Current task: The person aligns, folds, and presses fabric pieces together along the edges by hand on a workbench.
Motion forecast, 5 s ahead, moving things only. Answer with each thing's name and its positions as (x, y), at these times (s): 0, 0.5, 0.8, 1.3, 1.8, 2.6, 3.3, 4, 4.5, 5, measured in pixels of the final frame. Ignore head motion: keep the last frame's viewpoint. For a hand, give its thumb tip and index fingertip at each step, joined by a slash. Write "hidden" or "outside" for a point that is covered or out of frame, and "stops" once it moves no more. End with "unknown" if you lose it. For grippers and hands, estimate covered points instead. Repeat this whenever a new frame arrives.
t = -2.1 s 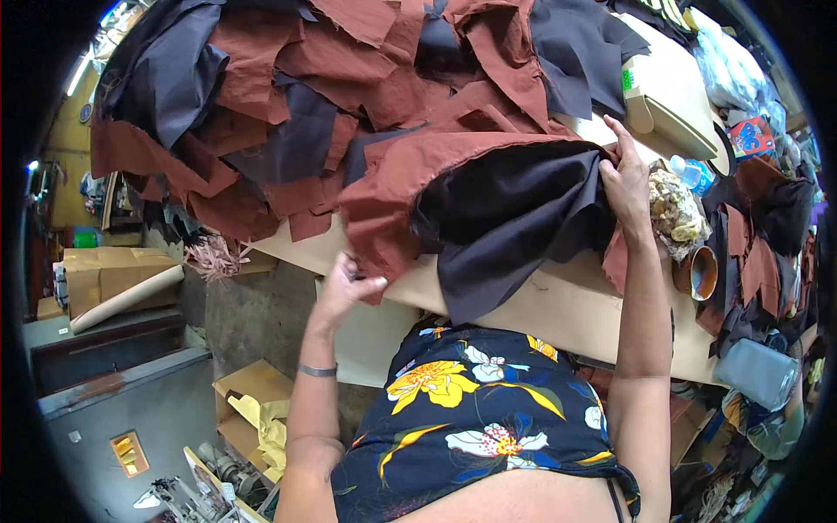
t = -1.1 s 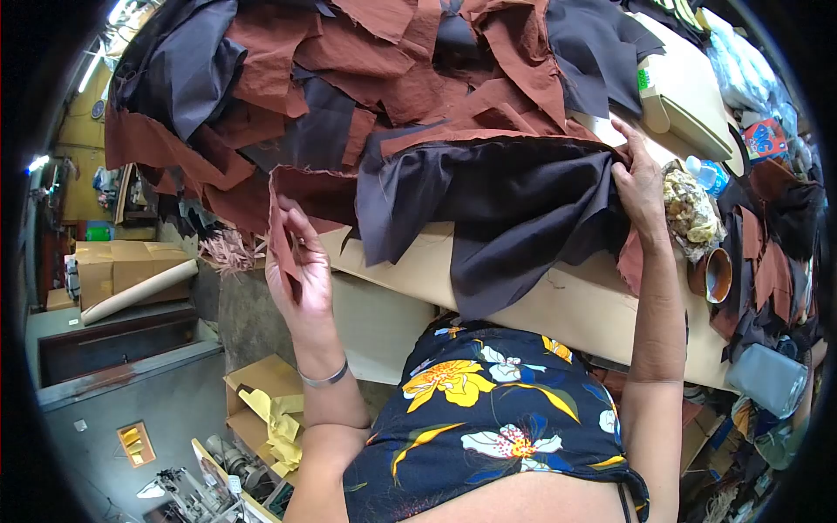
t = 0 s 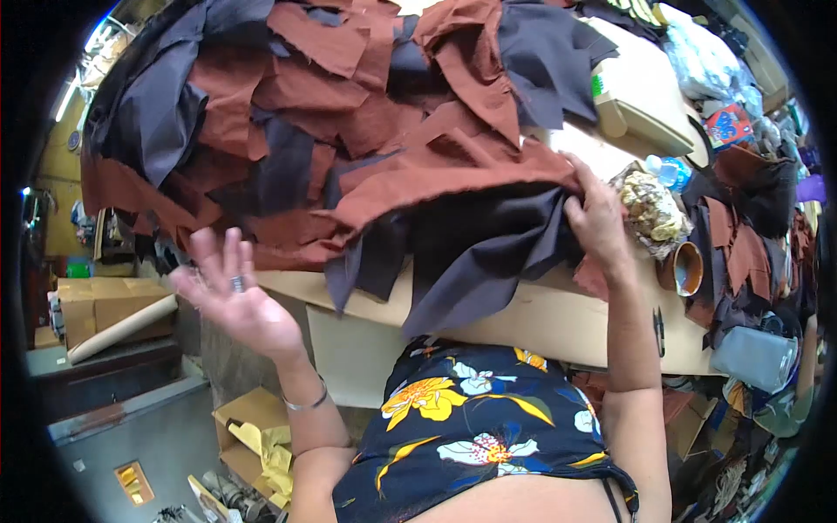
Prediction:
rust-brown and dark sewn fabric piece: (458, 216) (466, 216) (490, 213) (464, 140) (349, 65) (222, 17) stops
rust-brown and dark sewn fabric piece: hidden hidden hidden hidden hidden hidden (742, 253) (739, 260) (716, 253) (753, 234)
left hand: (234, 295)/(183, 254) (357, 210)/(363, 195) (313, 216)/(330, 188) (195, 102)/(228, 50) unknown
right hand: (575, 199)/(564, 153) (582, 220)/(564, 161) (658, 185)/(622, 100) outside unknown

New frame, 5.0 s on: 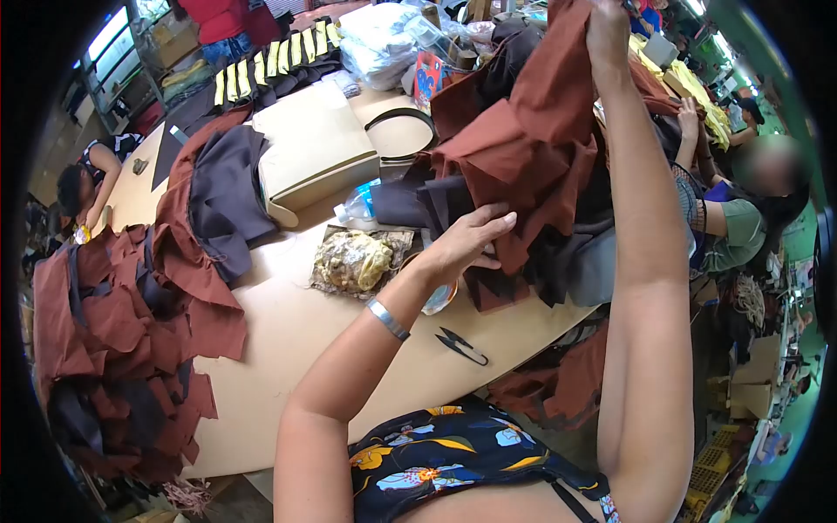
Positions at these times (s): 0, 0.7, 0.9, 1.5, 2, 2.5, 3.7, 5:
rust-brown and dark sewn fabric piece: (523, 150) (254, 147) (212, 276) (259, 377) (287, 343) (277, 354) (241, 408) (255, 383)
left hand: (510, 213)/(501, 208) (158, 254)/(159, 234) (150, 373)/(143, 357) (187, 413)/(187, 423) (311, 383)/(315, 373) (257, 341)/(244, 325) (179, 430)/(166, 436) (288, 403)/(294, 385)

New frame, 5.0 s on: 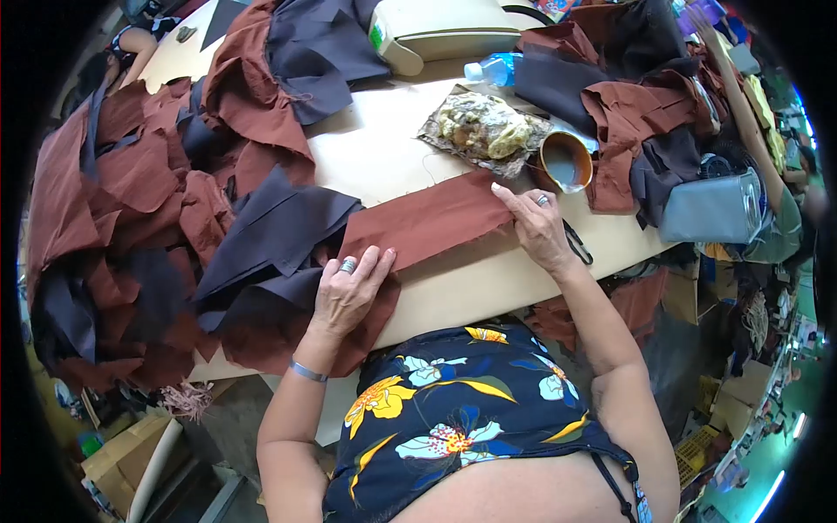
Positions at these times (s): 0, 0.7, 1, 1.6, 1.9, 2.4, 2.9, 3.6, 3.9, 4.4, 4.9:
left hand: (373, 276)/(387, 251) (376, 270)/(391, 234) (373, 281)/(397, 254) (377, 281)/(401, 259) (378, 282)/(400, 258) (376, 283)/(400, 258) (377, 283)/(400, 258) (375, 290)/(396, 266) (385, 303)/(392, 290) (372, 303)/(364, 303) (372, 303)/(394, 286)
right hand: (516, 211)/(495, 184) (487, 226)/(463, 201) (494, 235)/(483, 199) (564, 199)/(573, 171) (562, 238)/(552, 215) (512, 258)/(516, 226) (505, 259)/(507, 229) (464, 283)/(446, 253) (554, 225)/(545, 195) (574, 203)/(577, 171) (457, 297)/(433, 264)

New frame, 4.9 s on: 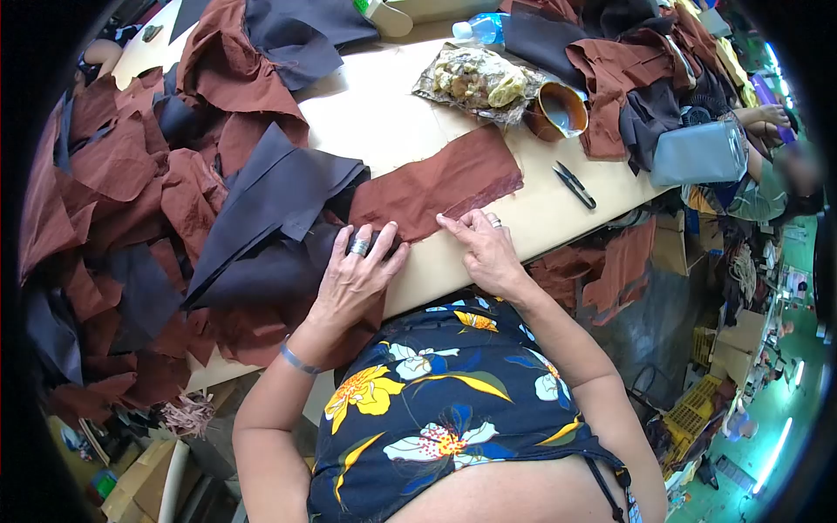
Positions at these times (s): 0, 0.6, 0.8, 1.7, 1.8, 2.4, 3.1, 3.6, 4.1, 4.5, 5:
rust-brown and dark sewn fabric piece: (298, 225) (296, 225) (294, 225) (295, 226) (293, 225) (298, 231) (298, 231) (298, 231) (298, 231) (307, 243) (296, 242)
black thread snips: (574, 184) (574, 184) (574, 184) (574, 184) (574, 184) (572, 184) (549, 181) (556, 176) (574, 182) stops
left hand: (383, 265)/(405, 243) (379, 267)/(385, 246) (380, 267)/(386, 246) (380, 267)/(385, 245) (382, 265)/(385, 245) (521, 161)/(526, 149) (546, 145)/(546, 135) (554, 175)/(553, 164) (254, 266)/(235, 256) (292, 261)/(283, 252) (336, 265)/(320, 249)
right hand: (471, 249)/(443, 217) (452, 247)/(440, 211) (428, 263)/(412, 228) (538, 198)/(527, 173) (564, 181)/(558, 156) (583, 204)/(584, 158) (540, 189)/(555, 146) (549, 187)/(565, 144) (507, 180)/(505, 141) (362, 157)/(336, 92) (205, 176)/(193, 120)

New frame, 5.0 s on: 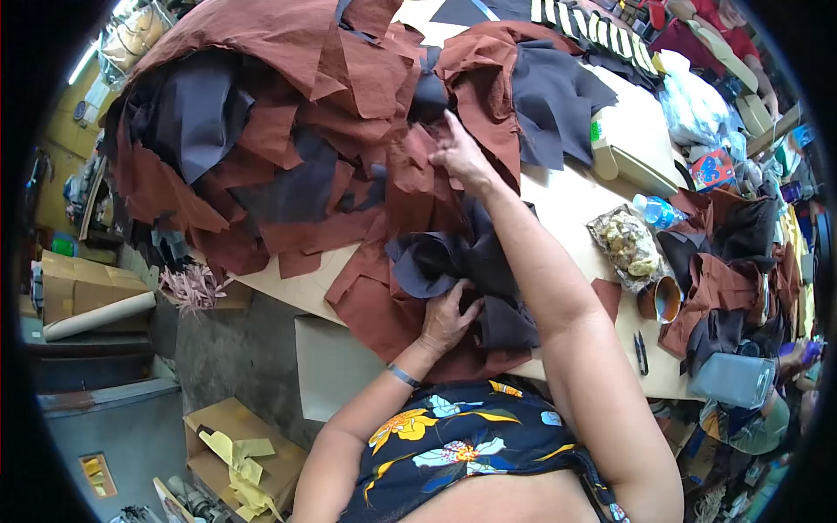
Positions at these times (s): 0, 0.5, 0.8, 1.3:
rust-brown and dark sewn fabric piece: (445, 261) (484, 162) (446, 228) (446, 222)
left hand: (470, 301)/(469, 282) (286, 137)/(299, 92) (304, 176)/(322, 161) (527, 251)/(528, 245)
right hand: (429, 160)/(446, 112) (668, 193)/(738, 177) (573, 315)/(609, 279) (527, 305)/(570, 259)

